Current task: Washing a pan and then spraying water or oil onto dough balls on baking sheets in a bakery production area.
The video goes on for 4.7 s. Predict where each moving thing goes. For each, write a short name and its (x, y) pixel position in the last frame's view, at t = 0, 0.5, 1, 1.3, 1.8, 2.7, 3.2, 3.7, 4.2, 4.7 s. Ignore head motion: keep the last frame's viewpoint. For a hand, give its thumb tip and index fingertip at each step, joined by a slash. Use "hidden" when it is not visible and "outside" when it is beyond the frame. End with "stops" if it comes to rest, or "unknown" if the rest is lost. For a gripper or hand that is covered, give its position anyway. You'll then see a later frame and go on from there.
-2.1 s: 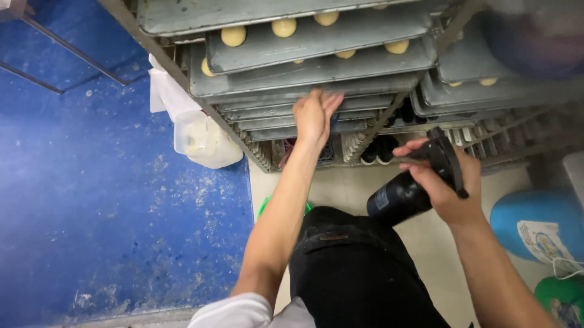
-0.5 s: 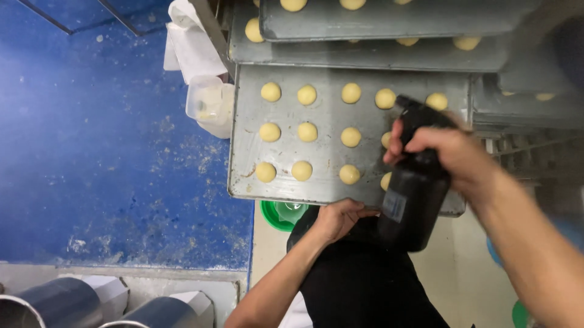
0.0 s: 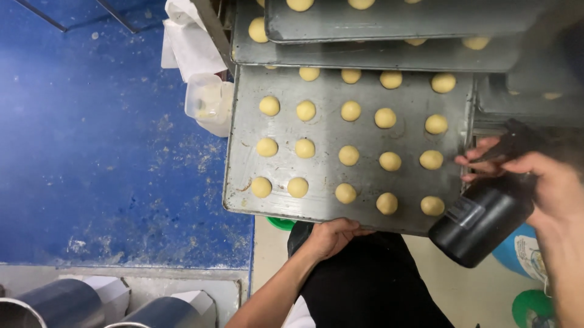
black spray bottle: (493, 202) (414, 236) (487, 249) (468, 221) (425, 167) (435, 208) (410, 227) (371, 193) (373, 204) (466, 190)
metal baking sheet with dough balls: (349, 132) (346, 128) (351, 118) (355, 100) (359, 77) (357, 71) stops
metal baking sheet with dough balls: (351, 91) (351, 91) (351, 91) (351, 91) (351, 91) (351, 99) (342, 124) (343, 127) (342, 126) (345, 130)
left hand: (353, 221)/(364, 206) (352, 215)/(364, 194) (358, 175)/(366, 176) (361, 128)/(356, 134) (368, 82)/(375, 84) (349, 119)/(351, 115) (343, 194)/(342, 194) (341, 208)/(342, 209) (341, 207)/(343, 202) (346, 210)/(357, 193)
right hand: (499, 161)/(482, 146) (405, 215)/(387, 206) (487, 225)/(476, 205) (474, 202)/(467, 185) (425, 157)/(419, 146) (446, 189)/(442, 161) (403, 202)/(391, 192) (371, 159)/(358, 151) (359, 180)/(348, 171) (470, 157)/(460, 148)

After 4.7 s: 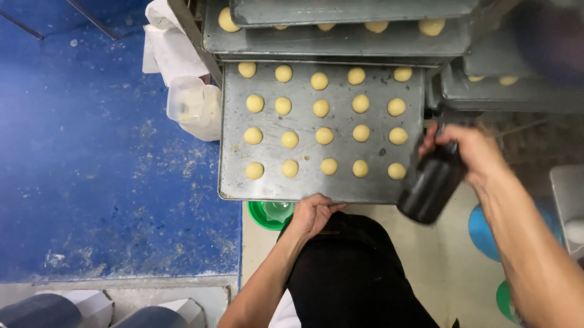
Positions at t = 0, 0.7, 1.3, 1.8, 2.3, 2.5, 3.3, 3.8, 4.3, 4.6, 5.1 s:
black spray bottle: (437, 171) (387, 193) (363, 169) (390, 174) (391, 185) (391, 193) (344, 193) (350, 168) (421, 197) (414, 217) (353, 184)
metal baking sheet with dough balls: (321, 120) (324, 105) (326, 87) (325, 76) stops
metal baking sheet with dough balls: hidden hidden hidden (318, 88) (323, 101) (319, 112) (321, 130) (321, 133) (321, 129) (320, 126) (320, 112)
left hand: (327, 199)/(337, 183) (327, 152)/(327, 154) (331, 100)/(333, 100) (326, 93)/(333, 97) (326, 102)/(330, 96) (323, 134)/(327, 131) (325, 192)/(335, 190) (321, 193)/(330, 188) (328, 190)/(332, 190) (328, 176)/(330, 178) (325, 147)/(330, 148)
right hand: (439, 140)/(429, 132) (388, 167)/(381, 160) (363, 148)/(354, 138) (396, 149)/(392, 139) (397, 156)/(392, 141) (393, 170)/(386, 157) (331, 168)/(326, 160) (351, 139)/(346, 133) (420, 170)/(413, 161) (405, 192)/(400, 189) (339, 162)/(336, 158)

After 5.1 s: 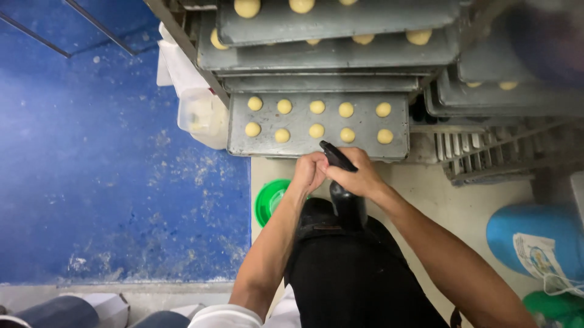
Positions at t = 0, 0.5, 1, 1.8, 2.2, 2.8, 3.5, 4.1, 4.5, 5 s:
black spray bottle: (346, 191) (386, 171) (454, 169) outside (575, 223) outside outside outside outside outside
metal baking sheet with dough balls: (318, 120) (316, 107) stops
metal baking sheet partly filled with dough balls: (502, 111) (502, 111) (502, 111) (534, 130) (543, 150) (543, 155) (537, 156) (529, 139) (509, 116) (526, 118)
left hand: (324, 155)/(328, 156) (325, 114)/(328, 114) (345, 129)/(350, 125) (477, 142)/(477, 143) (480, 189)/(486, 190) (480, 205)/(484, 207) (487, 213)/(488, 215) (484, 175)/(484, 176) (477, 120)/(476, 119) (540, 102)/(547, 106)
right hand: (331, 170)/(329, 166) (386, 146)/(383, 143) (464, 145)/(463, 137) (582, 192)/(574, 178) (566, 199)/(559, 193) outside outside outside outside outside

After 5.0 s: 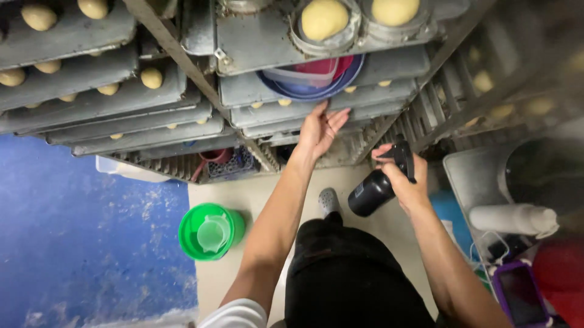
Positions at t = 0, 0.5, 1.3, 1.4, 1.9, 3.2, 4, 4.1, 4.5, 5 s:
black spray bottle: (378, 185) (364, 212) (403, 251) (403, 244) (426, 202) (357, 252) (391, 235) (376, 228) (338, 199) (383, 165)
metal baking sheet with dough balls: (321, 106) (327, 131) (320, 145) (320, 148) (319, 148) (323, 152) (322, 135) (321, 131) (323, 116) (317, 100)
left hand: (327, 107)/(339, 108) (333, 165)/(338, 166) (329, 207)/(331, 209) (329, 209)/(331, 211) (331, 220)/(329, 224) (340, 226)/(345, 223) (336, 188)/(338, 191) (336, 179)/(339, 181) (334, 140)/(333, 149) (323, 110)/(325, 108)
right hand: (387, 165)/(383, 149) (356, 189)/(351, 182) (408, 226)/(404, 215) (409, 221)/(404, 206) (423, 173)/(418, 160) (341, 231)/(335, 224) (389, 216)/(384, 207) (368, 210)/(365, 202) (328, 186)/(326, 180) (386, 140)/(383, 133)

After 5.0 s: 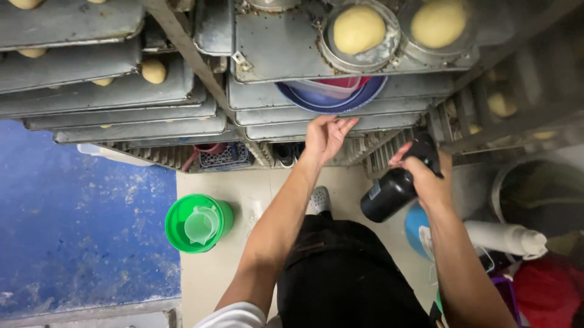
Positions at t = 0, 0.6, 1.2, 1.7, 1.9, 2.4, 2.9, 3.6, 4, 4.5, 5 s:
black spray bottle: (397, 187) (400, 211) (346, 209) (395, 204) (378, 187) (351, 139) (307, 128) (338, 163) (331, 136) (357, 135) (448, 151)
metal baking sheet with dough balls: (333, 111) (402, 120) stops
left hand: (336, 120)/(339, 119) (333, 160)/(339, 150) (327, 237)/(322, 217) (407, 240)/(384, 174) (420, 198)/(387, 127) (374, 93)/(360, 94) (299, 85)/(298, 91) (339, 126)/(327, 121) (321, 73)/(316, 85) (351, 72)/(347, 83) (480, 91)/(450, 102)
right hand: (402, 162)/(400, 154) (407, 189)/(406, 174) (345, 196)/(344, 188) (376, 246)/(395, 190) (357, 219)/(384, 176) (333, 183)/(370, 133) (400, 135)/(391, 116) (360, 71)/(365, 13) (416, 172)/(407, 128) (426, 206)/(417, 185) (453, 224)/(444, 204)

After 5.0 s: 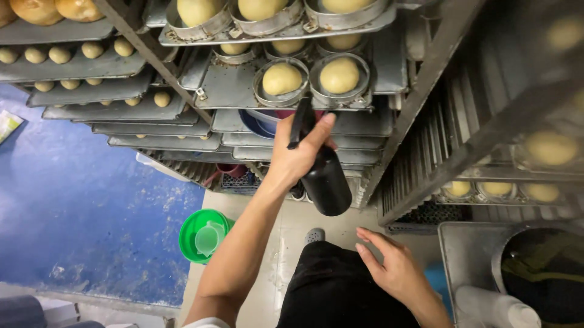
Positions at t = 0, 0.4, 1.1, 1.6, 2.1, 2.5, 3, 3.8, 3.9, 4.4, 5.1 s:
black spray bottle: (319, 167) (308, 157) (218, 118) (190, 93) (182, 92) (227, 104) (300, 100) (183, 104) (144, 83) (85, 32) (101, 25)
left hand: (334, 120)/(325, 129) (306, 108)/(307, 122) (198, 51)/(202, 61) (177, 21)/(176, 30) (172, 12)/(175, 24) (231, 31)/(234, 42) (340, 34)/(331, 44) (155, 4)/(163, 17) outside outside outside
right hand: (360, 247)/(360, 229) (374, 256)/(375, 239) (379, 265)/(379, 248) (381, 265)/(380, 246) (376, 251)/(374, 235) (379, 251)/(378, 236) (386, 252)/(384, 235) (383, 251)/(381, 236) (383, 249)/(382, 234) (384, 230)/(383, 219) (373, 228)/(370, 217)

